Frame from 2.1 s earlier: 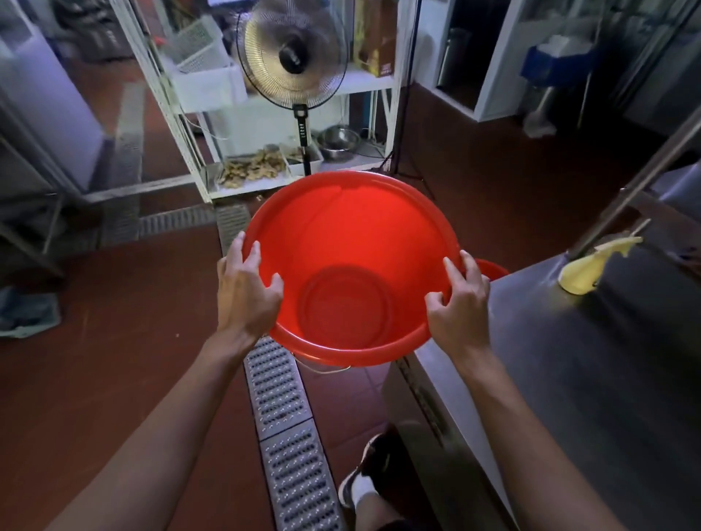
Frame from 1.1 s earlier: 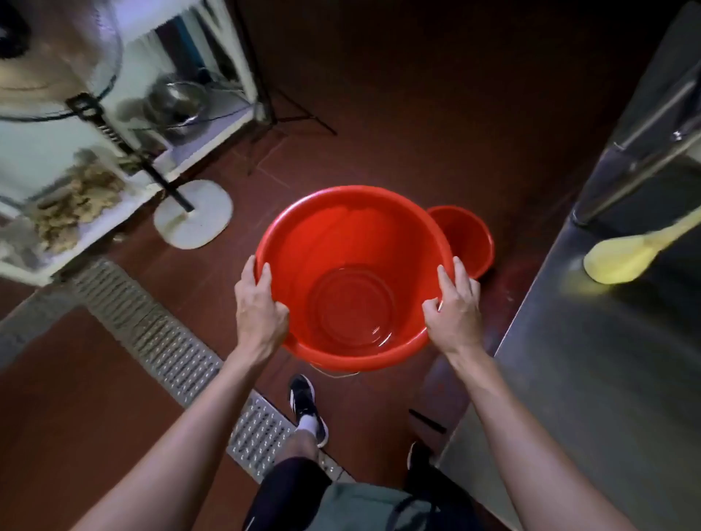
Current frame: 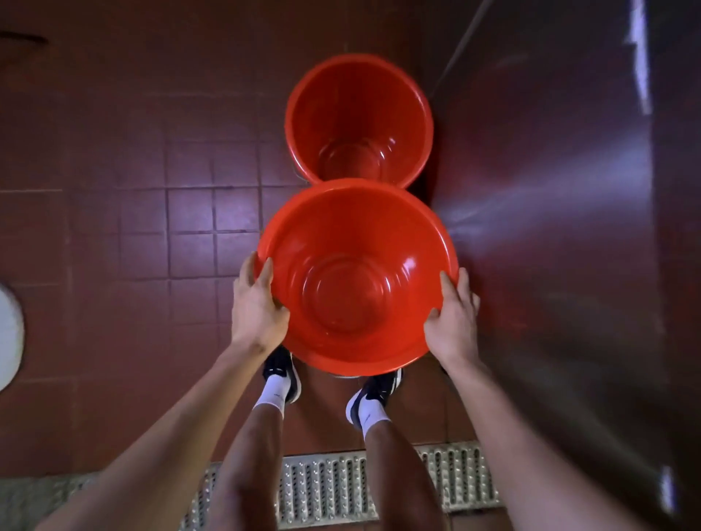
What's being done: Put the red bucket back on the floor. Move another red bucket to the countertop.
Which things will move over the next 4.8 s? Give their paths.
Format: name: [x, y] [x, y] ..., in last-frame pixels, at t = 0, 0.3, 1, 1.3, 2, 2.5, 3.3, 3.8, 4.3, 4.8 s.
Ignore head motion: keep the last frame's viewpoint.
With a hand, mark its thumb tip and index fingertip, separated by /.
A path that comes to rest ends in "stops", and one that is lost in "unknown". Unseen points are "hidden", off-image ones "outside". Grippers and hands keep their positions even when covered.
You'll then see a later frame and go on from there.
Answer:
red plastic bucket: [357, 277] [355, 273] [357, 282] [358, 281] [355, 294] stops
red plastic bucket: [358, 123] [358, 123] [358, 123] [358, 123] [356, 129] [356, 130] [328, 44] hidden hidden hidden
left hand: [272, 305]/[268, 256] [283, 292]/[289, 257] [299, 298]/[297, 272] [296, 288]/[297, 269] [316, 178]/[298, 143] [308, 172]/[295, 135] [254, 134]/[218, 65] outside unknown
right hand: [442, 312]/[447, 272] [425, 315]/[432, 283] [421, 324]/[422, 288] [408, 309]/[419, 285] [385, 195]/[412, 174] [380, 191]/[414, 170] [386, 156]/[438, 115] [586, 231]/outside unknown

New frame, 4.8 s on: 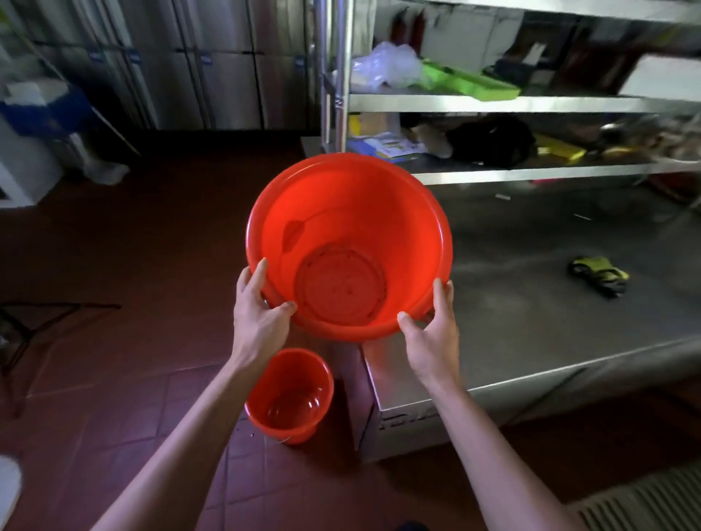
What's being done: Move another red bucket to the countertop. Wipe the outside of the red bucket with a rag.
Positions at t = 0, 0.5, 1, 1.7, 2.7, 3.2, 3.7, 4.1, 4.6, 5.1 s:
red plastic bucket: [348, 246] [474, 272] [545, 255] [542, 234] [592, 219] [589, 220] [598, 225] [601, 227] [604, 225] [613, 227]
yellow and black rag: [599, 275] [599, 275] [599, 275] [599, 275] [605, 271] [589, 248] [599, 175] [588, 184] [585, 186] [571, 191]
left hand: [290, 304]/[263, 257] [418, 314]/[403, 267] [524, 269]/[502, 228] [581, 196]/[558, 185] [596, 215]/[583, 209] [589, 204]/[569, 189] [589, 206]/[578, 193] [594, 207]/[575, 198] [593, 207]/[582, 198] [603, 210]/[581, 203]
right hand: [401, 312]/[438, 278] [516, 340]/[540, 314] [584, 308]/[580, 295] [607, 254]/[590, 258] [596, 283]/[585, 265] [591, 248]/[580, 238] [594, 190]/[592, 169] [588, 195]/[579, 178] [583, 202]/[578, 180] [577, 201]/[559, 193]

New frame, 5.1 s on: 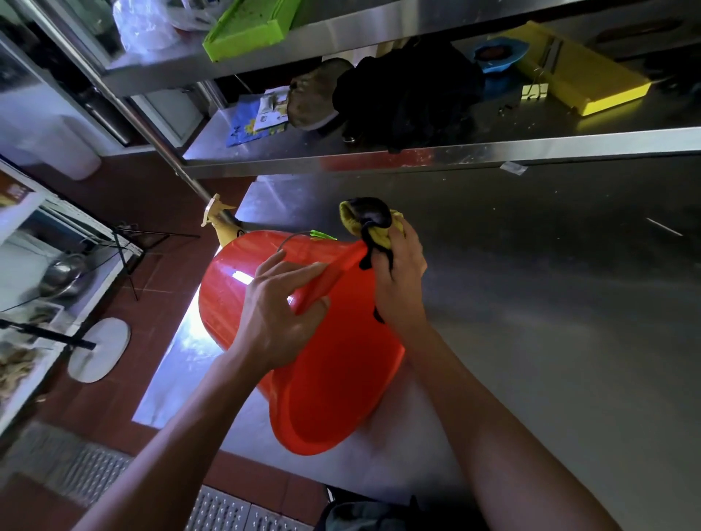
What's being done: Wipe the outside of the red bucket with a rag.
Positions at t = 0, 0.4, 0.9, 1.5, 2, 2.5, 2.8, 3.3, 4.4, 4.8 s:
red plastic bucket: [307, 337] [315, 339] [367, 330] [328, 329] [291, 328] [289, 323] [272, 325] [241, 336] [200, 346] [187, 356]
yellow and black rag: [371, 228] [392, 237] [336, 207] [270, 192] [225, 194] [215, 189] [234, 183] [227, 197] [185, 219] [164, 231]
left hand: [328, 295]/[329, 266] [320, 297]/[319, 268] [301, 280]/[310, 236] [234, 288]/[229, 245] [178, 304]/[172, 269] [214, 213]/[221, 205] [182, 234]/[183, 226] [138, 265]/[147, 257] [87, 312]/[95, 304] [77, 303]/[81, 282]
right hand: [380, 249]/[381, 221] [388, 255]/[396, 233] [336, 237]/[326, 202] [305, 211]/[290, 171] [272, 209]/[254, 173] [274, 209]/[243, 169] [278, 206]/[263, 166] [276, 226]/[257, 177] [245, 244]/[217, 194] [233, 257]/[200, 212]

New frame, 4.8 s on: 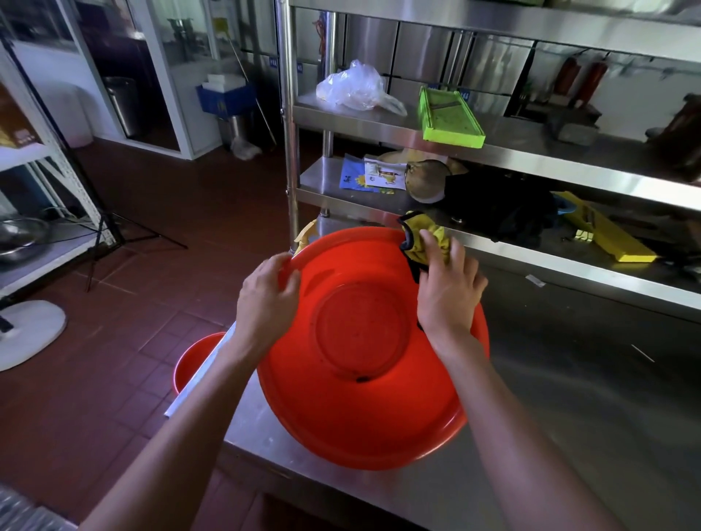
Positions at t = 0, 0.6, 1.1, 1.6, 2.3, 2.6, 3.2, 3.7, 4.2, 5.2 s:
red plastic bucket: [370, 345] [353, 350] [335, 337] [322, 338] [328, 344] [323, 349] [367, 349] [370, 346] [352, 336] [358, 349]
yellow and black rag: [425, 240] [358, 231] [384, 231] [401, 252] [337, 228] [371, 239] [372, 233] [377, 230] [429, 253] [338, 233]
left hand: [295, 270]/[292, 254] [336, 243]/[334, 242] [297, 235]/[293, 229] [270, 243]/[267, 242] [268, 248]/[261, 241] [258, 256]/[252, 253] [290, 280]/[282, 261] [333, 249]/[330, 233] [297, 252]/[298, 233] [294, 267]/[297, 247]
right hand: [426, 275]/[429, 235] [369, 249]/[357, 218] [392, 267]/[389, 225] [399, 286]/[407, 244] [359, 255]/[340, 215] [378, 273]/[375, 230] [397, 265]/[374, 221] [400, 261]/[381, 218] [427, 285]/[436, 243] [367, 268]/[337, 219]

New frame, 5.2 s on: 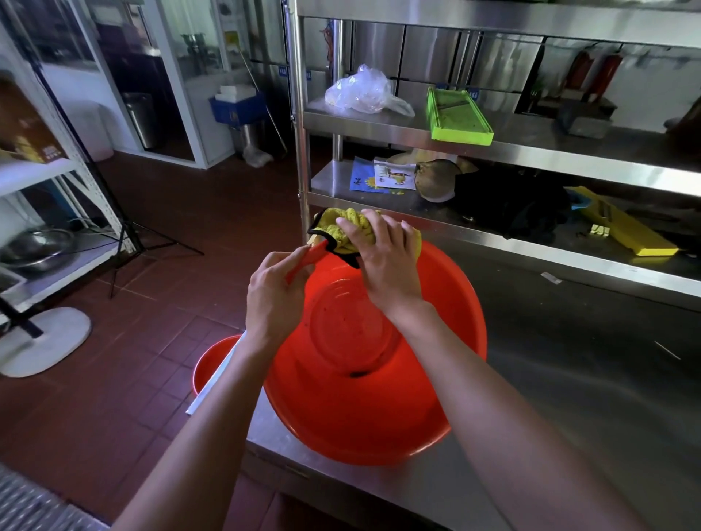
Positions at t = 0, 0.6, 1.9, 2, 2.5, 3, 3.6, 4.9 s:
red plastic bucket: [371, 345] [353, 341] [369, 334] [367, 335] [361, 338] [369, 343] [355, 336] [379, 338]
yellow and black rag: [349, 232] [400, 236] [405, 228] [410, 231] [432, 248] [351, 230] [370, 225] [387, 226]
left hand: [308, 266]/[310, 246] [273, 280]/[271, 263] [307, 254]/[306, 246] [300, 256]/[299, 247] [287, 265]/[283, 254] [296, 268]/[291, 255] [268, 274]/[266, 270] [331, 249]/[329, 235]
right hand: [379, 266]/[348, 219] [410, 270]/[403, 225] [422, 262]/[412, 216] [423, 267]/[417, 221] [432, 279]/[437, 236] [370, 259]/[344, 217] [391, 252]/[373, 212] [404, 255]/[389, 214]

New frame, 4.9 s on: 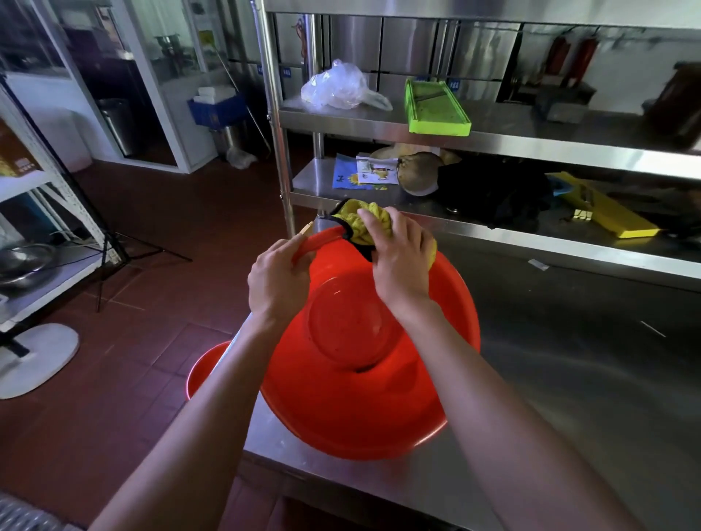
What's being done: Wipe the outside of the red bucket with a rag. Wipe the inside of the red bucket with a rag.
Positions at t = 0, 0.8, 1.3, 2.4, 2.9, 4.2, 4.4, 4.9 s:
red plastic bucket: [366, 337] [343, 332] [354, 335] [338, 334] [341, 344] [345, 336] [351, 340] [370, 329]
yellow and black rag: [367, 223] [416, 250] [405, 234] [358, 226] [381, 236] [423, 265] [433, 273] [456, 293]
left hand: [311, 250]/[308, 237] [264, 265]/[265, 257] [283, 263]/[280, 253] [247, 277]/[239, 270] [251, 288]/[243, 284] [289, 247]/[282, 239] [293, 253]/[288, 245] [308, 268]/[299, 258]
right hand: [386, 252]/[368, 211] [417, 288]/[424, 242] [412, 270]/[409, 221] [386, 262]/[366, 215] [400, 270]/[384, 223] [429, 299]/[432, 254] [444, 305]/[444, 262] [465, 336]/[453, 290]

